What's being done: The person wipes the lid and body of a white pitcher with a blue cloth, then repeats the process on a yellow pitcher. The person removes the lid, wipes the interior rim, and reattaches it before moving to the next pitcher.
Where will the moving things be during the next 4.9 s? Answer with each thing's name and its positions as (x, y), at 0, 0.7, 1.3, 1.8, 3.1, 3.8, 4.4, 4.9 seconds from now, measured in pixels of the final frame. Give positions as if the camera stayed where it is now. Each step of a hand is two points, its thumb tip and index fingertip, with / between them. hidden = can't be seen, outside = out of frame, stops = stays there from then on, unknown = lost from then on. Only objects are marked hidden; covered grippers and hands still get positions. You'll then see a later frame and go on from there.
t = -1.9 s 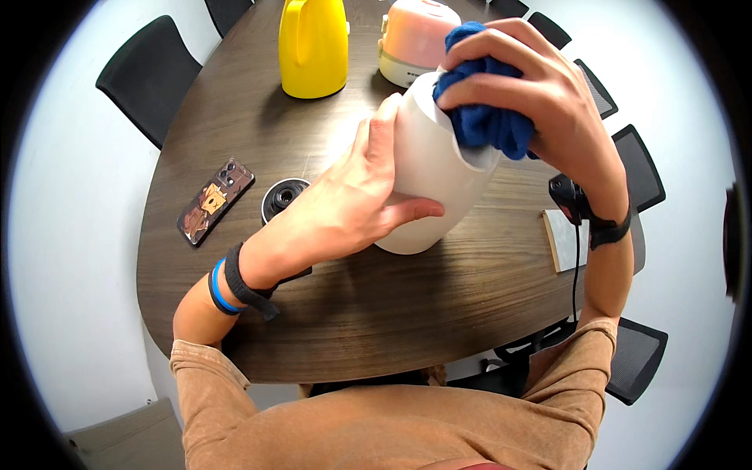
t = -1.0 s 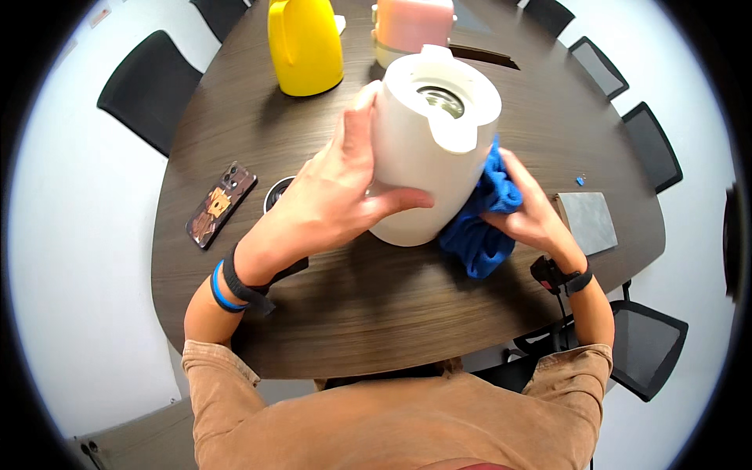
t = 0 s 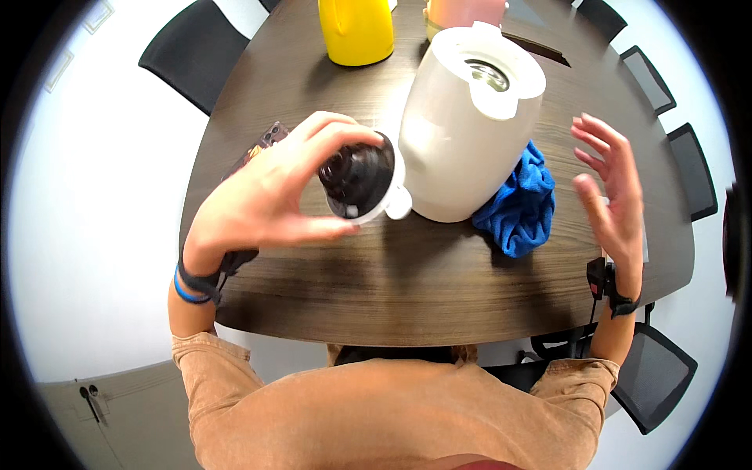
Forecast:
white pitcher lid with black underside: (362, 176) (612, 122) (502, 52) (497, 45) (497, 48) (501, 52) (493, 51) (493, 54)
left hand: (348, 222)/(377, 142) (508, 189)/(525, 13) (482, 160)/(453, 39) (482, 159)/(451, 49) (482, 161)/(451, 52) (480, 162)/(453, 51) (478, 160)/(451, 48) (476, 159)/(446, 47)
right hand: (563, 188)/(580, 122) (638, 219)/(606, 38) (531, 103)/(469, 24) (518, 82)/(464, 16) (495, 42)/(471, 0) (557, 78)/outside (555, 65)/outside (534, 72)/(490, 1)

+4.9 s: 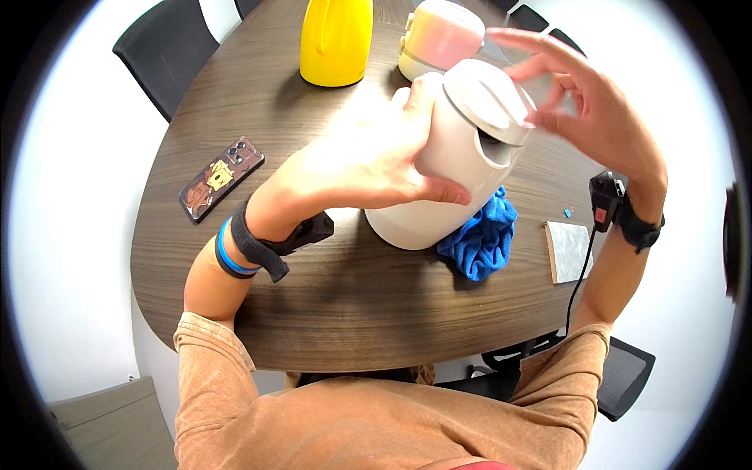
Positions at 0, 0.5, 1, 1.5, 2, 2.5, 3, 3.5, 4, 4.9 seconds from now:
white pitcher: (447, 167) (449, 167) (446, 168) (453, 169) (463, 171) (457, 183) (440, 186) (436, 187) (411, 180) (410, 181)
white pitcher lid with black underside: (489, 101) (492, 96) (494, 101) (496, 102) (496, 102) (491, 106) (453, 119) (454, 110) (429, 98) (429, 102)
blue cloth: (482, 239) (482, 239) (482, 239) (482, 239) (504, 200) (479, 228) (511, 204) (565, 157) (469, 219) (489, 190)
left hand: (454, 193)/(436, 84) (461, 196)/(437, 83) (457, 195)/(433, 82) (461, 199)/(449, 82) (472, 202)/(477, 52) (484, 177)/(518, 96) (402, 201)/(468, 124) (446, 176)/(456, 107) (403, 137)/(434, 104) (419, 139)/(438, 78)
right hand: (518, 119)/(492, 50) (473, 120)/(466, 55) (483, 123)/(458, 68) (505, 180)/(498, 120) (487, 203)/(490, 144) (460, 230)/(475, 157) (468, 215)/(488, 148) (521, 168)/(541, 115) (448, 206)/(436, 153) (457, 160)/(455, 112)

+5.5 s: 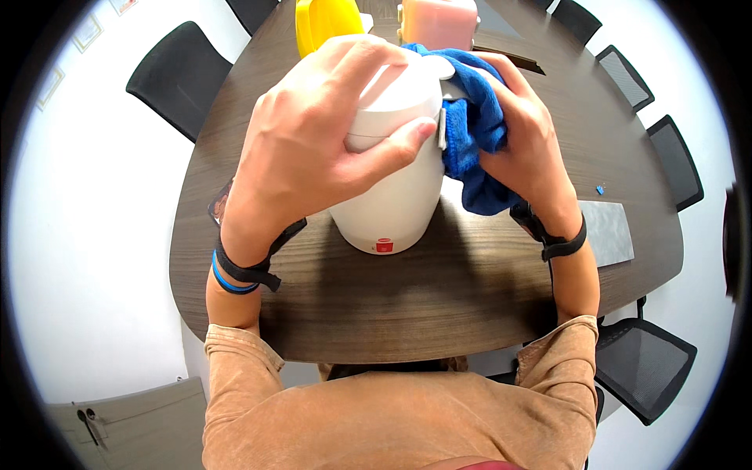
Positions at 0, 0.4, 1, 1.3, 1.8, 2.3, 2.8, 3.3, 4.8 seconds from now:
white pitcher: (385, 170) (390, 173) (390, 170) (391, 169) (389, 164) (392, 165) (391, 163) (391, 168) (397, 161)
white pitcher lid with black underside: (388, 94) (398, 93) (398, 97) (395, 91) (392, 92) (395, 90) (395, 88) (394, 89) (408, 80)
blue cloth: (474, 129) (461, 186) (459, 123) (465, 160) (460, 98) (468, 120) (469, 112) (475, 163) (460, 221)
left hand: (417, 129)/(411, 55) (422, 127)/(412, 59) (420, 128)/(412, 58) (416, 131)/(409, 58) (414, 135)/(408, 60) (415, 136)/(405, 59) (416, 135)/(409, 59) (414, 135)/(396, 56) (357, 222)/(333, 110)
right hand: (459, 126)/(449, 65) (458, 167)/(452, 137) (465, 121)/(463, 77) (455, 143)/(453, 112) (458, 121)/(437, 68) (462, 136)/(444, 87) (457, 117)/(447, 79) (457, 146)/(455, 115) (462, 196)/(436, 147)

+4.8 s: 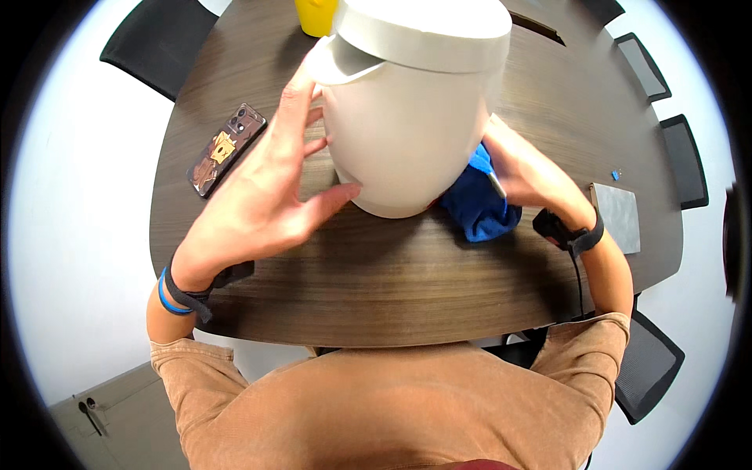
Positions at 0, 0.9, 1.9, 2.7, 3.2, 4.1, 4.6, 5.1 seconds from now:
white pitcher: (405, 120) (430, 116) (421, 97) (431, 91) (409, 94) (389, 101) (293, 90) (290, 111)
white pitcher lid with black underside: (425, 26) (458, 19) outside outside outside outside (162, 63) (161, 131)
blue cloth: (479, 200) (485, 201) (511, 141) (497, 143) (473, 152) (464, 169) (441, 177) (453, 154)
left hand: (355, 192)/(329, 56) (393, 201)/(339, 58) (413, 316)/(434, 191) (369, 134)/(390, 41) (366, 179)/(334, 52) (363, 101)/outside (245, 152)/(192, 7) (235, 177)/(189, 69)
right hand: (474, 163)/(449, 107) (460, 196)/(457, 101) (485, 126)/(496, 37) (469, 129)/(508, 13) (443, 144)/(475, 29) (448, 162)/(447, 79) (422, 158)/(417, 87) (437, 125)/(435, 58)

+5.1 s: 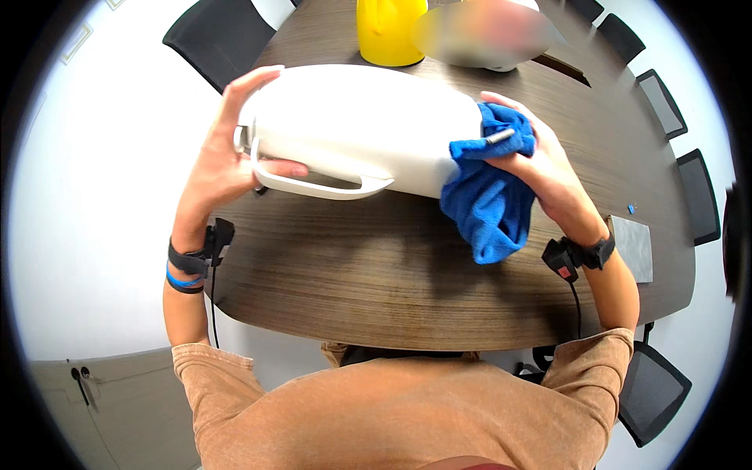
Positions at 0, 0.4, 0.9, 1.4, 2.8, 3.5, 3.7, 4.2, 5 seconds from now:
white pitcher: (364, 129) (407, 148) (418, 145) (422, 150) (423, 158) (431, 152) (429, 152) (432, 147) (427, 151)
white pitcher lid with black underside: (247, 121) (306, 145) (317, 150) hidden hidden hidden hidden hidden hidden
blue cloth: (491, 182) (530, 188) (516, 211) (520, 210) (505, 163) (521, 215) (521, 168) (512, 230) (515, 186)
left hand: (307, 176)/(281, 74) (347, 190)/(341, 96) (332, 207)/(344, 105) (382, 211)/(412, 101) (351, 223)/(412, 122) (368, 213)/(418, 108) (369, 215)/(418, 109) (373, 208)/(418, 103) (371, 206)/(419, 99)
right hand: (481, 157)/(482, 101) (520, 171)/(520, 108) (500, 216)/(503, 142) (512, 209)/(501, 146) (503, 167)/(494, 112) (522, 215)/(517, 187) (523, 173)/(515, 122) (527, 229)/(499, 191) (519, 177)/(495, 146)

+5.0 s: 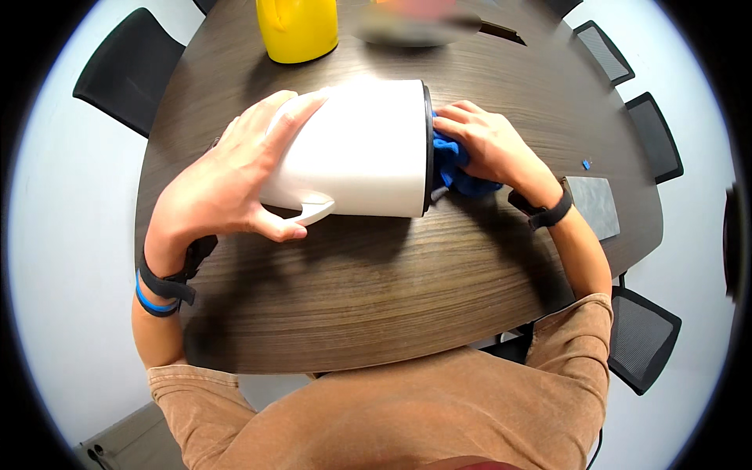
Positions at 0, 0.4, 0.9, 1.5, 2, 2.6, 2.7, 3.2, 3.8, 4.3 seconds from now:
white pitcher: (344, 150) (350, 140) (347, 147) (345, 134) (346, 141) (348, 126) (346, 127) (341, 136) (343, 131) (341, 137)
blue cloth: (456, 162) (463, 210) (453, 127) (460, 211) (449, 104) (455, 222) (460, 222) (444, 102) (451, 218) (473, 119)
left hand: (297, 226)/(324, 92) (305, 212)/(324, 86) (297, 225)/(319, 97) (302, 205)/(312, 81) (302, 212)/(324, 87) (315, 192)/(310, 76) (314, 195)/(310, 78) (299, 218)/(309, 95) (304, 204)/(305, 84) (304, 203)/(313, 87)
right hand: (458, 151)/(426, 123) (468, 206)/(447, 196) (459, 128)/(431, 88) (474, 205)/(443, 188) (446, 113)/(431, 52) (477, 213)/(449, 189) (481, 215)/(454, 182) (449, 106)/(418, 60) (468, 205)/(439, 185) (467, 136)/(476, 64)

